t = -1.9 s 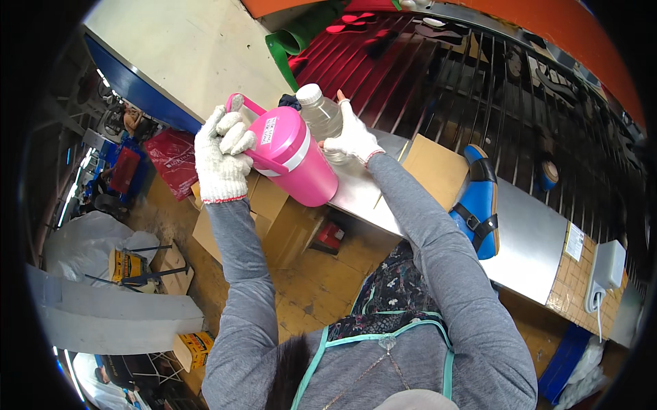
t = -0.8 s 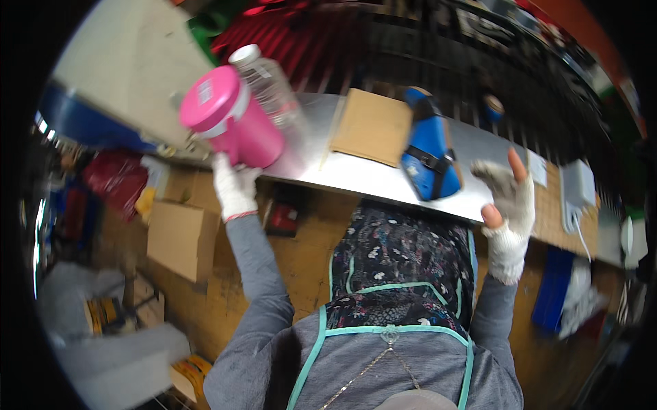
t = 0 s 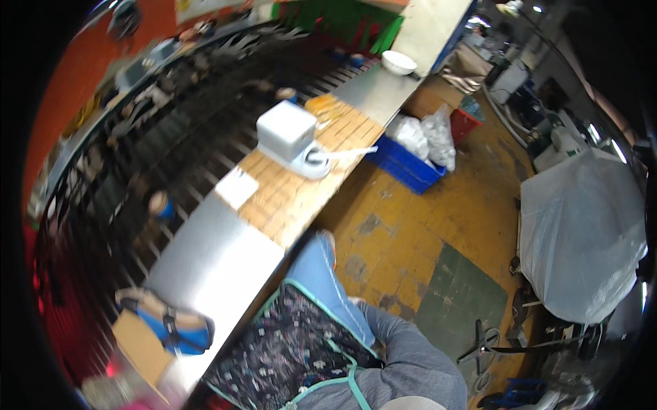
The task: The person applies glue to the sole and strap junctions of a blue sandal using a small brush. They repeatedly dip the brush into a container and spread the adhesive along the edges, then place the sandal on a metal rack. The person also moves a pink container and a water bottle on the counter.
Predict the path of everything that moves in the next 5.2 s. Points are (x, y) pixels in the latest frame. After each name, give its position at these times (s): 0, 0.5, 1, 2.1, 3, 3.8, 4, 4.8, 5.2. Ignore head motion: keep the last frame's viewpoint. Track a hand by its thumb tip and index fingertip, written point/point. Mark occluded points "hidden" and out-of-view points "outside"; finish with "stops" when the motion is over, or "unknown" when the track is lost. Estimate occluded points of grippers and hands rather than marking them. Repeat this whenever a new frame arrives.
blue sandal with black straps: (169, 323) (169, 323) (169, 323) (169, 323) (175, 325) (196, 313) (214, 320) (187, 304) (182, 269)
small white glue brush: (344, 154) (344, 154) (344, 154) (344, 154) (330, 156) hidden hidden (331, 157) (340, 160)
flat cardboard sheet: (142, 348) (142, 348) (142, 348) (142, 348) (142, 348) (147, 353) (153, 371) (141, 357) (141, 357)
left hand: (232, 341)/(247, 339) (185, 292)/(200, 297) (243, 348)/(252, 342) (233, 346)/(232, 347) (170, 307)/(162, 314) (201, 292)/(173, 298) (199, 292)/(173, 295) (159, 311)/(177, 262) (159, 315)/(145, 267)
right hand: (321, 297)/(319, 298) (345, 278)/(345, 282) (346, 259)/(344, 264) (351, 196)/(351, 192) (341, 172)/(337, 158) (166, 351)/(135, 344) (171, 369)/(141, 365) (342, 174)/(340, 157) (357, 168)/(357, 161)

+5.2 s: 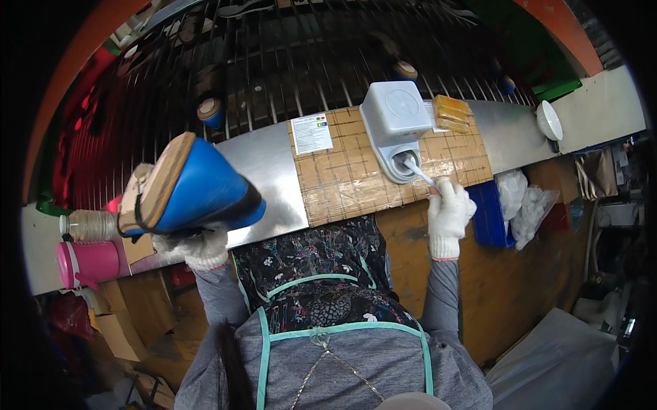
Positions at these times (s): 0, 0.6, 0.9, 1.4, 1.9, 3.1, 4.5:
blue sandal with black straps: (190, 192) (186, 190) (262, 174) (273, 146) (283, 148) (283, 148) (240, 173)
small cardboard box: (120, 334) (120, 334) (120, 334) (120, 334) (108, 309) (100, 290) (95, 288)
left hand: (147, 224)/(164, 164) (224, 184)/(204, 161) (274, 174)/(251, 151) (253, 170)/(241, 176) (118, 333)/(146, 339) (103, 314)/(121, 328) (241, 164)/(225, 160)
right hand: (433, 189)/(438, 183) (434, 187)/(436, 186) (447, 191)/(449, 183) (453, 184)/(459, 176) (459, 184)/(468, 175) (458, 186)/(470, 183) (440, 204)/(443, 198)

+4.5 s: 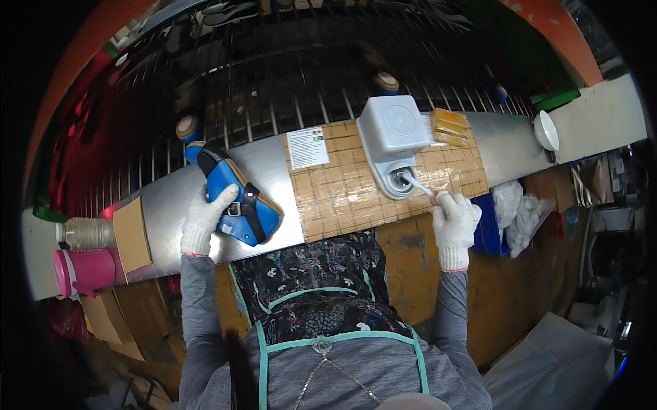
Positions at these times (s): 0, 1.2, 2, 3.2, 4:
blue sandal with black straps: (234, 195) (227, 204) (279, 177) (273, 170) (263, 165)
small white glue brush: (419, 186) (424, 192) (285, 133) (287, 132) (268, 135)
left hand: (234, 187)/(218, 183) (245, 187)/(218, 161) (270, 181)/(243, 170) (258, 164)/(243, 153) (238, 158)/(230, 154)
right hand: (435, 206)/(436, 200) (433, 206)/(431, 206) (320, 154)/(319, 138) (336, 133)/(327, 117) (322, 150)/(312, 127)

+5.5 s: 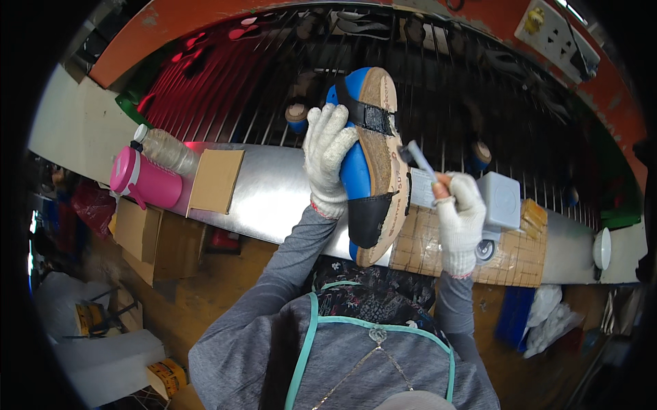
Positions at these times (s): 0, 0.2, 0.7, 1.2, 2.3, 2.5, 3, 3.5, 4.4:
blue sandal with black straps: (373, 164) (367, 158) (368, 159) (368, 155) (382, 158) (399, 166) (409, 187) (408, 224) (356, 200)
small white glue brush: (422, 163) (417, 200) (414, 176) (412, 204) (423, 200) (430, 188) (435, 183) (437, 210) (490, 260)
left hand: (372, 151)/(356, 134) (366, 145)/(348, 127) (366, 144)/(349, 126) (363, 142)/(349, 116) (370, 155)/(366, 125) (390, 174)/(382, 141) (392, 247)/(408, 199) (390, 275)/(419, 241) (328, 181)/(362, 173)
right hand: (433, 190)/(434, 183) (419, 217)/(420, 211) (423, 200)/(427, 191) (420, 222)/(424, 209) (426, 217)/(432, 204) (437, 204)/(442, 191) (441, 197)/(446, 183) (447, 213)/(450, 201) (495, 283)/(498, 280)

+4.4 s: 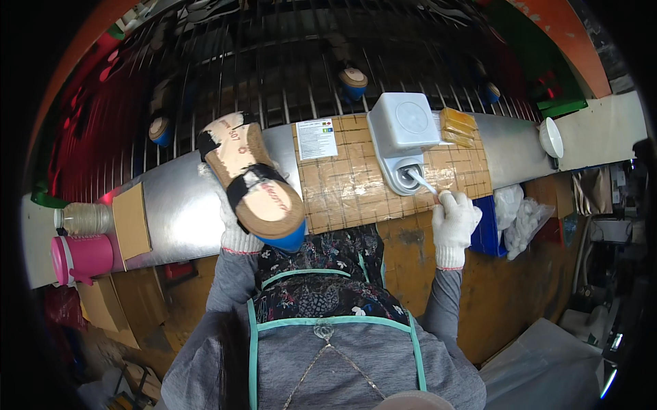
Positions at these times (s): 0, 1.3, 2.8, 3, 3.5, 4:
blue sandal with black straps: (253, 177) (295, 173) (296, 179) (299, 179) (288, 177) (285, 173)
small white glue brush: (423, 181) (317, 130) (328, 140) (337, 119) (313, 145) (311, 149)
left hand: (217, 171)/(248, 147) (274, 170)/(288, 146) (268, 148)/(301, 149) (262, 147)/(301, 145) (253, 148)/(284, 138) (255, 145)/(281, 138)
right hand: (438, 204)/(441, 199) (340, 147)/(342, 132) (349, 145)/(349, 131) (353, 140)/(354, 129) (333, 159)/(338, 149) (334, 160)/(335, 148)

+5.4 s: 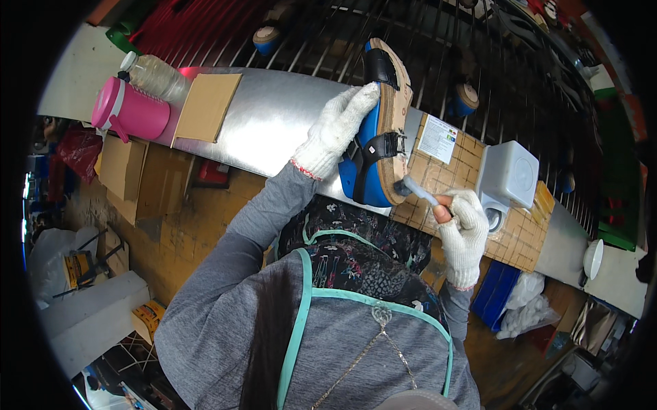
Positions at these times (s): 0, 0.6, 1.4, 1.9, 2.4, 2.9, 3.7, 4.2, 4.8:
blue sandal with black straps: (381, 125) (384, 123) (376, 155) (396, 204) (402, 214) (402, 138) (302, 82) (216, 18) (203, 23)
small white glue brush: (420, 192) (422, 164) (407, 165) (395, 175) (412, 182) (402, 189) (433, 115) (419, 126) (424, 130)
left hand: (374, 86)/(377, 93) (375, 85)/(380, 92) (412, 160)/(434, 140) (377, 158)/(402, 172) (411, 169)/(446, 197) (386, 86)/(419, 104) (270, 85)/(308, 74) (201, 25)/(216, 19) (184, 31)/(192, 21)
right hand: (432, 209)/(437, 201) (438, 185)/(447, 175) (428, 172)/(430, 154) (421, 172)/(416, 157) (437, 175)/(432, 163) (443, 203)/(444, 196) (425, 133)/(417, 128) (419, 138)/(406, 135) (425, 141)/(411, 139)

